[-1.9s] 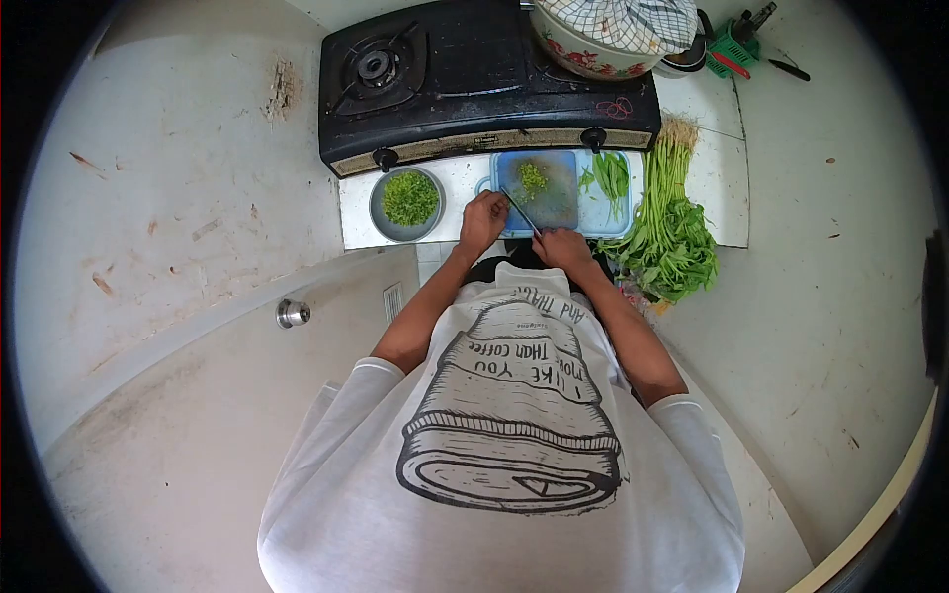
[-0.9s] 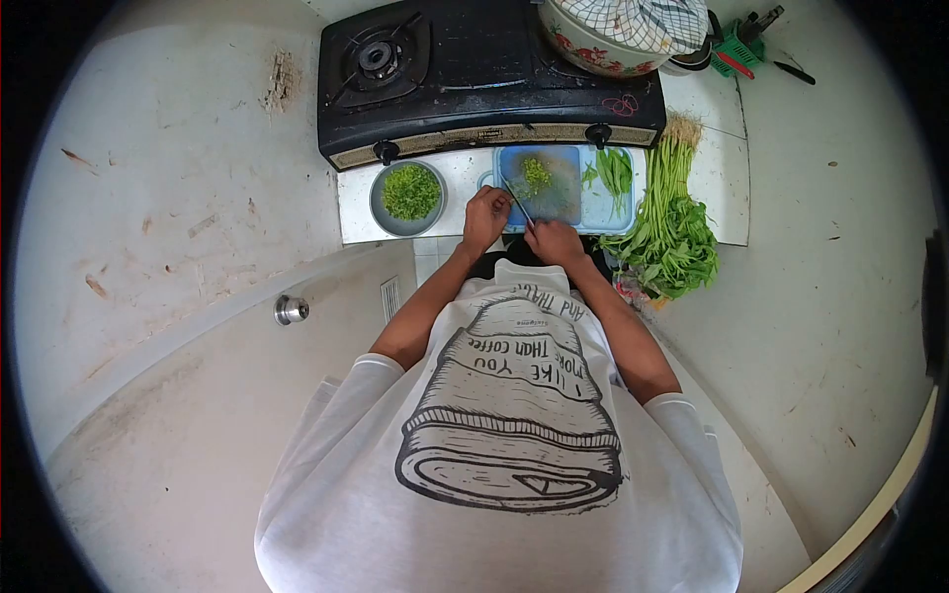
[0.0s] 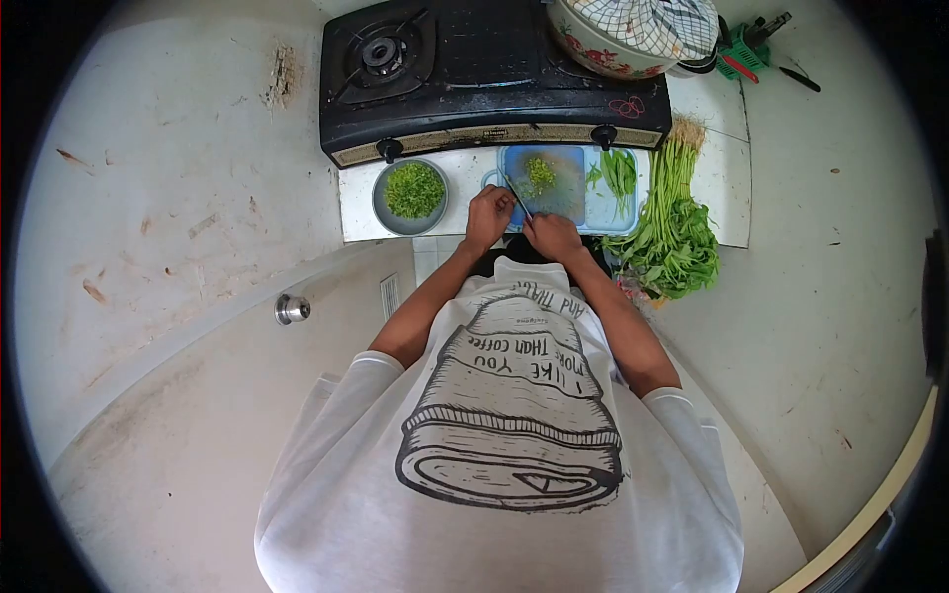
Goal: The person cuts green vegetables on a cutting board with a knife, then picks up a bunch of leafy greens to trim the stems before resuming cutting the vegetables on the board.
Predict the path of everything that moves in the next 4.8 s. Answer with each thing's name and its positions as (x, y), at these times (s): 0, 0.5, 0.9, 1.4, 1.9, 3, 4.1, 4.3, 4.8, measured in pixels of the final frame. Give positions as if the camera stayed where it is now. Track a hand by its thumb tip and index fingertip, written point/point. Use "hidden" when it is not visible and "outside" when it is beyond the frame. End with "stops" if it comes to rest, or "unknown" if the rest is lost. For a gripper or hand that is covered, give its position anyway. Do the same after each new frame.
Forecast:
kitchen knife with red handle: (522, 205) (535, 215) (530, 217) (532, 216) (530, 215) (527, 221) (555, 212) (560, 210) (575, 216)
left hand: (510, 204)/(512, 199) (511, 204)/(511, 200) (510, 205)/(510, 202) (512, 205)/(512, 200) (510, 205)/(512, 202) (509, 210)/(511, 206) (532, 227)/(561, 197) (528, 218)/(558, 190) (527, 210)/(554, 179)
right hand: (523, 223)/(538, 230) (542, 237)/(556, 240) (536, 240)/(550, 238) (536, 236)/(550, 238) (533, 236)/(548, 241) (534, 241)/(548, 241) (559, 224)/(572, 220) (564, 227)/(579, 223) (588, 242)/(604, 244)

